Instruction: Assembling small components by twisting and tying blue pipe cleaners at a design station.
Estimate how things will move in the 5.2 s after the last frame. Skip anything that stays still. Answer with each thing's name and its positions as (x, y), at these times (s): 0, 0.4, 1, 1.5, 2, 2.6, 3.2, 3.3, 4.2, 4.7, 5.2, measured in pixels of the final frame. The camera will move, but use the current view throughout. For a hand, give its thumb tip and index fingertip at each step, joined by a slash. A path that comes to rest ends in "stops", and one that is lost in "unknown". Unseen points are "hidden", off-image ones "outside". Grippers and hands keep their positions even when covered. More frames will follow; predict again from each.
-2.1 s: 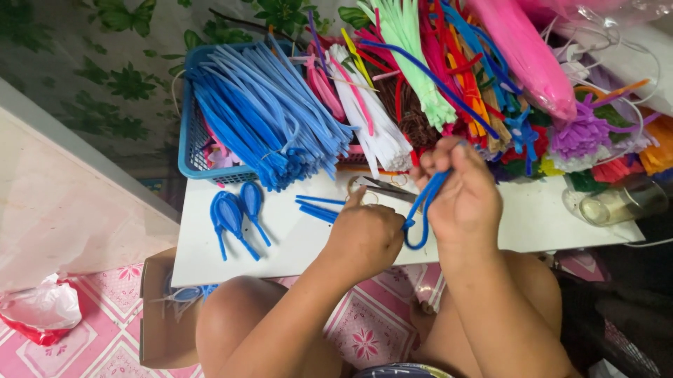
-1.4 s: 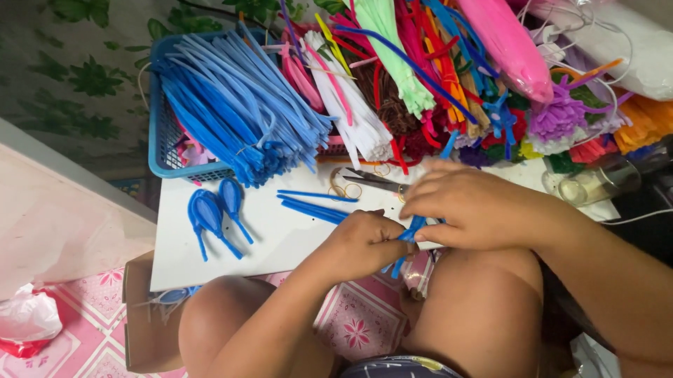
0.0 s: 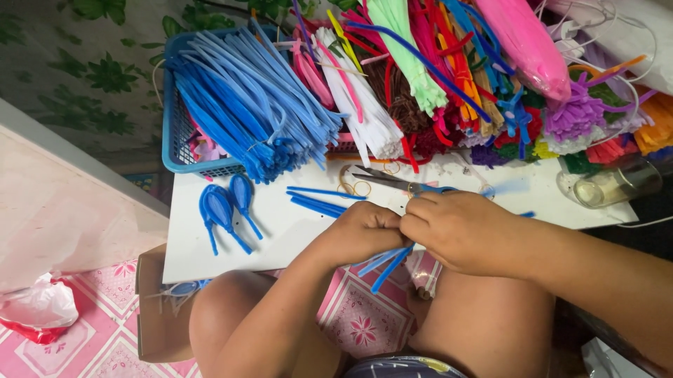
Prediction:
two-tone blue pipe cleaner petal: (397, 250) (404, 246) (412, 241) (405, 224) (399, 212) (399, 205) (395, 206) (396, 205) (389, 208) (381, 223) (393, 224)
left hand: (397, 242)/(401, 247) (404, 242)/(409, 249) (412, 244)/(416, 242) (404, 226)/(399, 225) (397, 201)/(391, 206) (374, 202)/(376, 201) (382, 212)/(376, 215) (386, 211)/(377, 218) (403, 212)/(417, 208) (368, 229)/(369, 212) (398, 243)/(391, 249)
right hand: (420, 234)/(411, 225) (424, 234)/(412, 234) (436, 235)/(426, 228) (418, 216)/(430, 214) (405, 209)/(402, 209) (416, 200)/(414, 203) (402, 218)/(396, 229) (399, 227)/(397, 235) (379, 238)/(380, 253) (398, 226)/(409, 230) (404, 219)/(383, 205)

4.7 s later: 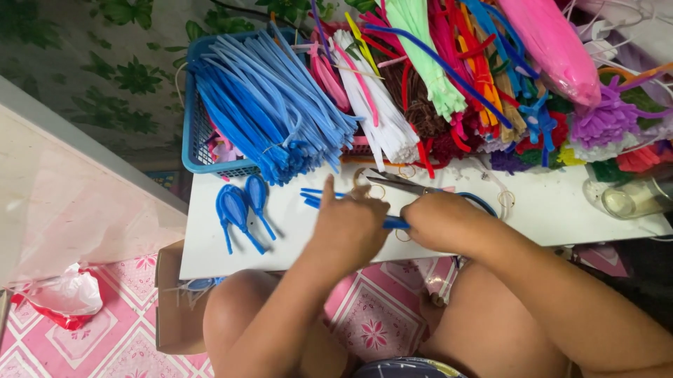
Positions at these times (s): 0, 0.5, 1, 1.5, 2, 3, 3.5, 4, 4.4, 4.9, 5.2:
two-tone blue pipe cleaner petal: (394, 223) (406, 224) (398, 248) (388, 248) (385, 248) (397, 243) (407, 201) (410, 212) (413, 219) (402, 211) (416, 234)
left hand: (381, 228)/(383, 211) (411, 244)/(404, 250) (426, 254)/(425, 259) (414, 233)/(410, 242) (406, 234)/(410, 236) (401, 234)/(413, 246) (402, 209)/(403, 221) (406, 220)/(409, 226) (407, 229)/(400, 236) (406, 204)/(402, 228) (406, 243)/(400, 252)
right hand: (412, 226)/(423, 231) (417, 220)/(396, 205) (431, 228)/(416, 215) (419, 226)/(410, 219) (412, 223)/(416, 223) (419, 221)/(413, 217) (430, 218)/(424, 214) (423, 213)/(428, 213) (417, 210)/(426, 208) (423, 203)/(419, 202) (425, 231)/(438, 225)

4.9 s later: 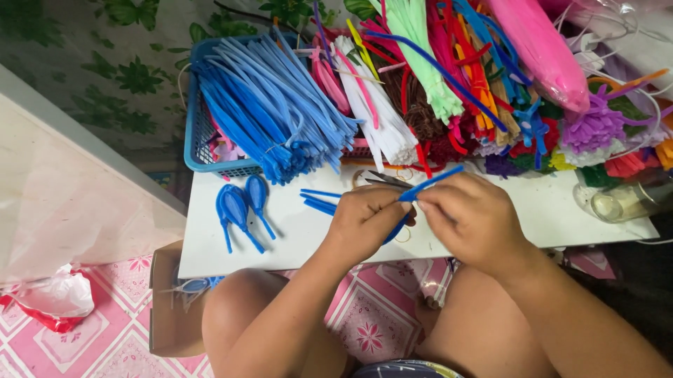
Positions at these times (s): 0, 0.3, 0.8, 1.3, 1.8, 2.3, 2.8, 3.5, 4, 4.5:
two-tone blue pipe cleaner petal: (403, 210) (415, 233) (403, 175) (410, 198) (419, 194) (410, 176) (416, 196) (416, 212) (412, 211) (408, 220)
left hand: (407, 203)/(402, 227) (406, 242)/(400, 251) (402, 211)/(389, 159) (413, 214)/(400, 223) (411, 209)/(404, 214) (412, 202)/(403, 213) (400, 195)/(398, 195) (398, 206)/(398, 206) (404, 195)/(400, 201) (412, 210)/(401, 219)
right hand: (423, 202)/(419, 201) (424, 230)/(437, 224) (421, 212)/(425, 213) (410, 187)/(410, 175) (421, 177)/(418, 168) (417, 198)/(424, 203) (421, 208)/(429, 217) (422, 196)/(423, 201) (419, 192)/(415, 191) (417, 198)/(415, 193)

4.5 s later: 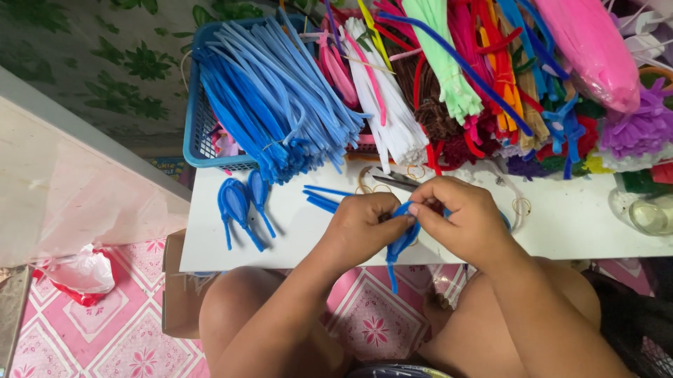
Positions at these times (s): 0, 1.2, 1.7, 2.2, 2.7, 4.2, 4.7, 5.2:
two-tone blue pipe cleaner petal: (403, 233) (426, 203) (416, 184) (399, 182) (398, 176) hidden hidden hidden
left hand: (407, 223)/(394, 232) (403, 225)/(399, 216) (397, 211)/(396, 210) (400, 216)/(389, 222) (391, 212)/(382, 213) (239, 149)/(242, 145) (245, 166)/(256, 154) (244, 159)/(256, 145)
right hand: (415, 209)/(412, 203) (442, 195)/(442, 191) (420, 193)/(421, 182) (411, 217)/(410, 225) (401, 217)/(402, 228) (291, 155)/(288, 145) (306, 151)/(295, 138) (347, 199)/(348, 191)

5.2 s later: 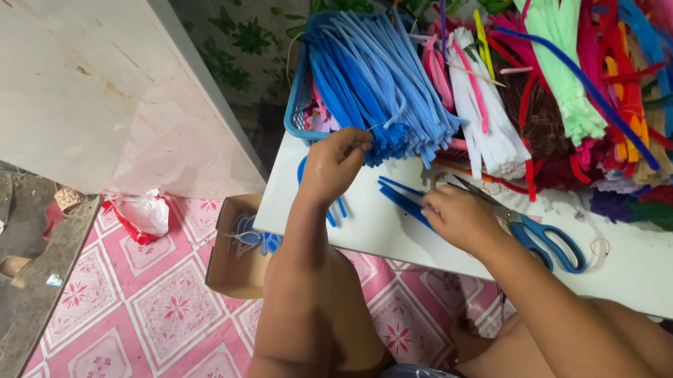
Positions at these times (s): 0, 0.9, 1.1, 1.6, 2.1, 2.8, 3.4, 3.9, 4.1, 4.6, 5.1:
light blue pipe cleaner: hidden hidden hidden hidden (501, 243) (542, 106) (461, 126) (435, 134) (422, 156) (422, 200) (412, 176)
left hand: (357, 149)/(371, 140) (351, 138)/(364, 132) (354, 137)/(368, 132) (421, 170)/(428, 167) (485, 240)/(498, 225) (432, 184)/(431, 177) (465, 209)/(460, 212) (471, 217)/(465, 214) (479, 227)/(475, 222) (385, 165)/(394, 157) (403, 162)/(410, 157)
right hand: (427, 213)/(428, 206) (438, 161)/(442, 149) (441, 156)/(444, 157) (432, 163)/(437, 155) (548, 283)/(547, 271) (617, 221)/(631, 204) (474, 219)/(471, 220) (478, 227)/(470, 234) (485, 227)/(474, 239) (473, 243)/(474, 257) (449, 217)/(446, 212)

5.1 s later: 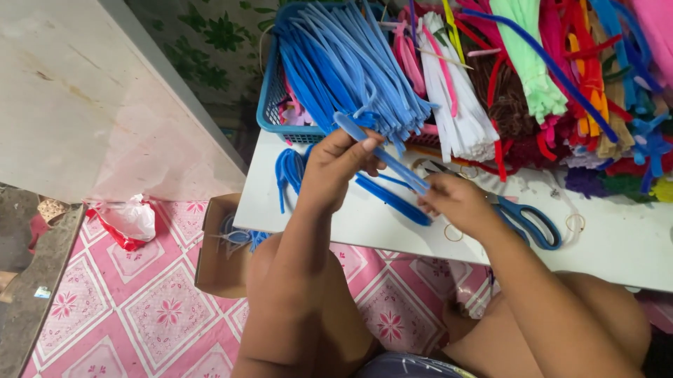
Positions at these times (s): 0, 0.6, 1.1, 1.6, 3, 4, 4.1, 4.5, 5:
light blue pipe cleaner: (384, 156) (380, 158) (385, 167) (386, 170) (425, 183) (433, 225) (435, 223) (436, 205) (421, 182)
short dark blue pipe cleaner: (395, 181) (395, 181) (431, 180) (450, 171) (443, 180) (451, 213) (452, 215) (462, 197) (420, 168)
left hand: (369, 142)/(377, 137) (369, 145)/(373, 146) (377, 151)/(380, 154) (380, 156)/(381, 158) (428, 180)/(426, 173) (423, 226)/(423, 230) (424, 218)/(424, 222) (426, 184)/(426, 189) (423, 162)/(420, 167)
right hand: (426, 195)/(423, 191) (417, 202)/(413, 191) (445, 204)/(442, 190) (457, 193)/(449, 179) (439, 196)/(431, 186) (446, 228)/(449, 233) (452, 229)/(450, 231) (436, 197)/(441, 206) (415, 188)/(421, 200)

